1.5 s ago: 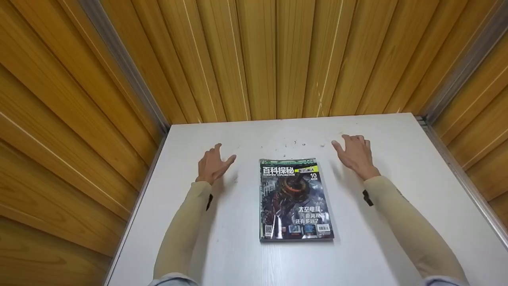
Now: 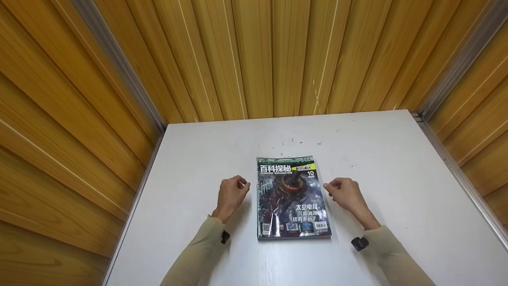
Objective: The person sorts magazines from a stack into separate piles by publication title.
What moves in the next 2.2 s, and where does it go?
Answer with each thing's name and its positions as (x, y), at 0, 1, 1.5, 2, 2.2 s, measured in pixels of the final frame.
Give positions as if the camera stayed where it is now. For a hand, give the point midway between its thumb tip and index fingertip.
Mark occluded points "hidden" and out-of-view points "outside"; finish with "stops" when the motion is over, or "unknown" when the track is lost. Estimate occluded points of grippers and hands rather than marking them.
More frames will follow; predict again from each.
left hand: (252, 187) (267, 218) stops
right hand: (331, 190) (326, 215) stops

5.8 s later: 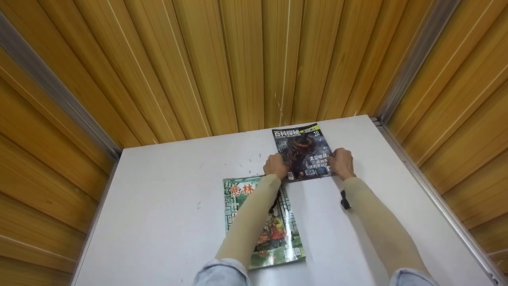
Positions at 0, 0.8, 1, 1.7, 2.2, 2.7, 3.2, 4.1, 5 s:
green magazine with two cartoon girls: (266, 222) (266, 222) (266, 222) (266, 222) (266, 222) (261, 219) (260, 220) (263, 219) (257, 214)
left hand: (288, 166) (285, 166) (284, 167) (270, 180) (251, 214) (240, 245) (241, 252) (246, 252) (238, 245)
right hand: (334, 160) (336, 161) (335, 158) (311, 187) (300, 221) (294, 239) (295, 243) (300, 243) (295, 236)

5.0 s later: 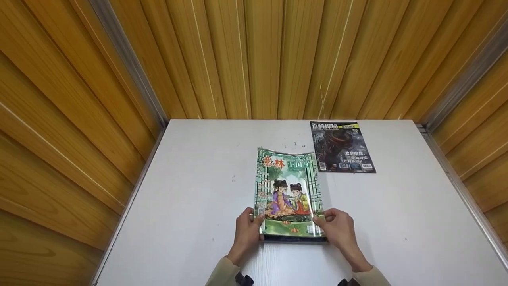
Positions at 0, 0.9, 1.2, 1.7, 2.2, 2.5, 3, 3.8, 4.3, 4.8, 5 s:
green magazine with two cartoon girls: (288, 194) (259, 177) (250, 171) (238, 164) (231, 156) (230, 151) stops
left hand: (267, 217) (241, 202) (232, 196) (220, 189) (212, 176) (211, 170) (210, 168) (209, 168) (207, 167) (216, 164) (226, 166)
right hand: (322, 220) (292, 198) (283, 192) (269, 183) (258, 173) (257, 167) (252, 162) (251, 163) (250, 165) (250, 166) (253, 168)

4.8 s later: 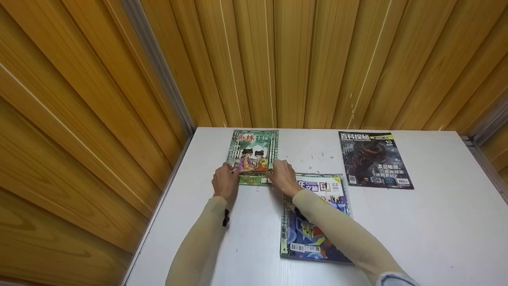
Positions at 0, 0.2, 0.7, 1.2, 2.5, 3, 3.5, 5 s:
purple and blue illustrated magazine: (317, 217) (317, 217) (317, 217) (317, 217) (323, 219) (323, 218) (324, 218) (320, 181)
left hand: (240, 173) (250, 175) (281, 206) (294, 230) (297, 246) (300, 247) (303, 245) (299, 205)
right hand: (276, 177) (279, 179) (310, 194) (340, 226) (353, 240) (353, 241) (355, 244) (348, 206)

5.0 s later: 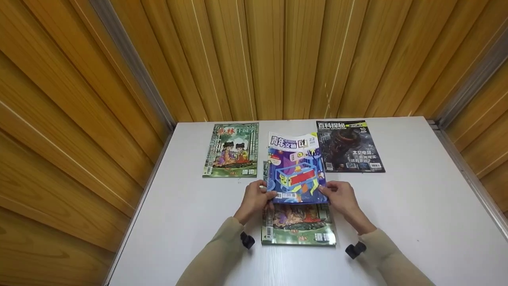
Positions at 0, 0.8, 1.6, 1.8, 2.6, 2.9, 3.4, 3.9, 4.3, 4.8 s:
purple and blue illustrated magazine: (295, 168) (289, 147) (288, 142) (287, 142) (289, 149) (287, 147) (288, 145) stops
left hand: (278, 193) (272, 166) (272, 160) (271, 160) (271, 168) (273, 166) stops
right hand: (325, 191) (316, 163) (314, 158) (313, 158) (314, 166) (314, 163) stops

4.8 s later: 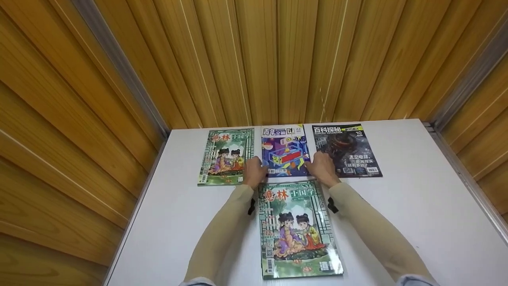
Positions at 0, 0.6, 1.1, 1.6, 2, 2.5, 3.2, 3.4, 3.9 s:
left hand: (268, 170) (265, 180) (267, 209) (276, 250) (277, 260) (276, 263) (278, 265) (280, 265) (288, 267)
right hand: (313, 167) (321, 188) (329, 220) (336, 243) (334, 253) (333, 257) (336, 254) (337, 253) (341, 250)

